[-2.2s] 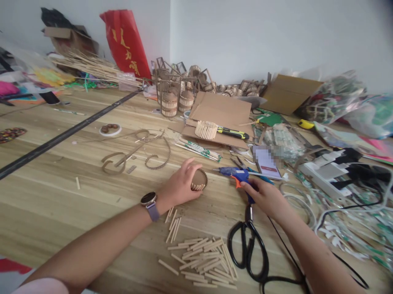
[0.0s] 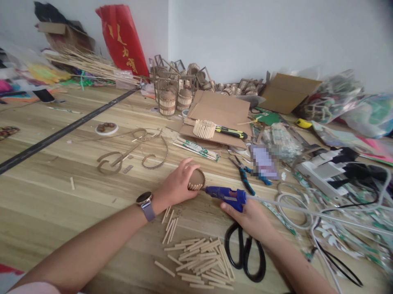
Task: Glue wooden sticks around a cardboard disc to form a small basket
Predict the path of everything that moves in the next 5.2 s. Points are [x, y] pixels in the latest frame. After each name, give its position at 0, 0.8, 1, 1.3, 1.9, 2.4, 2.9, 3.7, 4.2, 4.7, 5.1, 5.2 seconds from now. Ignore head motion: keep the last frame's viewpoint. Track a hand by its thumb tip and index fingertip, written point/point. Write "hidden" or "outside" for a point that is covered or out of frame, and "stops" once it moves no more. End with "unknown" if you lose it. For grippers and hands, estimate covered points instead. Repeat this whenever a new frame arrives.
cardboard disc basket with sticks: [196, 179] [196, 179] [196, 179] [196, 180] [196, 179] [196, 179] [196, 180] [199, 191] stops
blue hot glue gun: [232, 196] [231, 196] [231, 196] [237, 192] [235, 178] stops
short wooden stick: hidden hidden hidden hidden hidden hidden [184, 236] [218, 204] [215, 206] [206, 205] stops
left hand: [194, 190]/[200, 168] [194, 190]/[200, 168] [194, 190]/[200, 168] [194, 190]/[199, 168] [195, 190]/[199, 168] [195, 190]/[199, 168] [195, 190]/[200, 168] [197, 205]/[207, 177] [198, 210]/[204, 179] stops
right hand: [220, 202]/[214, 197] [221, 202]/[216, 198] [221, 201]/[216, 197] [224, 197]/[221, 193] [233, 199]/[228, 198] [191, 247]/[192, 251] [187, 241]/[188, 247] [220, 199]/[217, 203] [216, 208]/[213, 210] [206, 206]/[207, 209] [205, 203]/[205, 207] [204, 203]/[205, 207]

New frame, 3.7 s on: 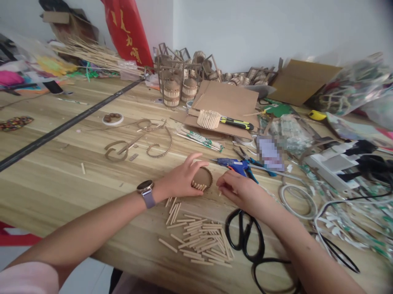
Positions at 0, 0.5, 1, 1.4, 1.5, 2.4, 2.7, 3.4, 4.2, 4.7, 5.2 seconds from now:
blue hot glue gun: [239, 167] [239, 167] [239, 167] [239, 167] [239, 167] [239, 167] [239, 167] [241, 175] [243, 187] [239, 192] [236, 193]
short wooden stick: [220, 192] [218, 193] [208, 192] [207, 192] [207, 192] hidden hidden hidden hidden hidden hidden
left hand: [200, 193]/[210, 166] [200, 197]/[207, 168] [201, 197]/[207, 168] [203, 198]/[206, 169] [203, 199]/[207, 169] [198, 198]/[206, 169] [199, 197]/[205, 164] [195, 188]/[202, 162] stops
right hand: [222, 187]/[219, 191] [218, 195]/[215, 197] [208, 193]/[209, 196] [207, 191]/[208, 195] [207, 190]/[208, 195] [227, 176]/[226, 176] [235, 176]/[242, 182] unknown

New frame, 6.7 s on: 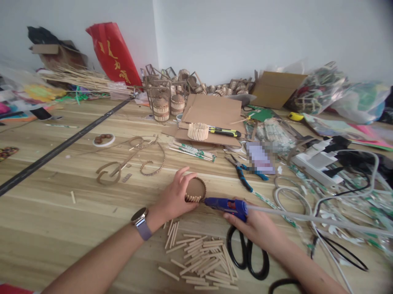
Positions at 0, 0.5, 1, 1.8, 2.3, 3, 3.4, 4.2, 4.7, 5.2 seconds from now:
blue hot glue gun: [232, 207] [243, 180] [233, 180] [233, 180] [233, 180] [233, 180] [233, 180] [233, 180] [235, 180] [237, 177]
short wooden stick: hidden hidden [210, 241] [209, 210] [204, 200] [203, 199] [203, 198] hidden hidden hidden
right hand: [226, 212]/[225, 213] [241, 186]/[238, 192] [215, 243]/[216, 247] [210, 213]/[210, 219] [207, 202]/[203, 204] [205, 199]/[201, 202] [204, 199]/[201, 202] [225, 182]/[226, 186] [241, 188]/[245, 188] [241, 186]/[244, 190]

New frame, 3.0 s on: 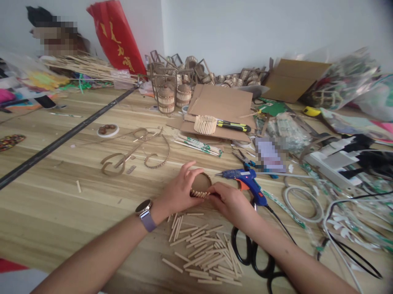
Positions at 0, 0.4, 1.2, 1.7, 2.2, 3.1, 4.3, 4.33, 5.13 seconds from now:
blue hot glue gun: [246, 179] [246, 179] [246, 179] [245, 178] [248, 175] [243, 197] [234, 203] stops
right hand: [210, 195]/[206, 198] [209, 195]/[206, 197] [232, 179]/[234, 183] [248, 186]/[252, 185] [249, 184]/[251, 187] [234, 206]/[232, 208] [230, 207]/[228, 210] stops

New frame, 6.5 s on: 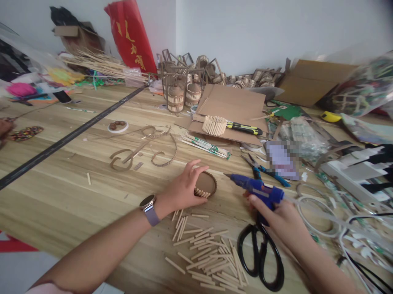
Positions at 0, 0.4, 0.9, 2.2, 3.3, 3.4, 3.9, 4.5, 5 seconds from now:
blue hot glue gun: [261, 191] [252, 182] [251, 182] [251, 182] [251, 182] [251, 182] [250, 181] [256, 185] [250, 202]
short wooden stick: hidden hidden [191, 215] [211, 197] [210, 195] [209, 195] hidden hidden hidden
right hand: [247, 196]/[246, 199] [258, 192]/[257, 192] [199, 218]/[196, 225] [215, 199]/[210, 200] [213, 196]/[209, 199] [213, 196]/[209, 197] [249, 184]/[257, 190] [250, 191]/[248, 197] [239, 209]/[240, 211]

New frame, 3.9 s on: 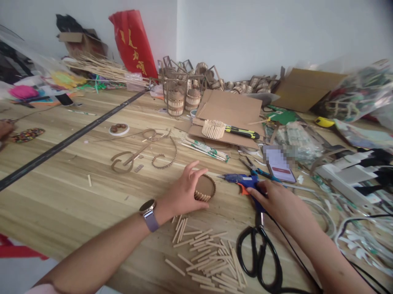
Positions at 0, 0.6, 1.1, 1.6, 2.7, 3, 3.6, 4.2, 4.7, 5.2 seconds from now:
blue hot glue gun: [248, 183] [253, 186] [249, 203] [242, 211] [241, 211] [241, 211] [241, 211] [254, 184] [250, 184] [250, 184]
left hand: [205, 207]/[207, 172] [201, 200]/[206, 171] stops
right hand: [248, 186]/[255, 192] [248, 193]/[247, 199] [238, 210]/[239, 213] [233, 215]/[230, 217] [232, 215]/[230, 218] [232, 215]/[230, 217] [232, 214]/[229, 216] [253, 190]/[248, 193] [227, 209]/[223, 211] [183, 235]/[185, 237]

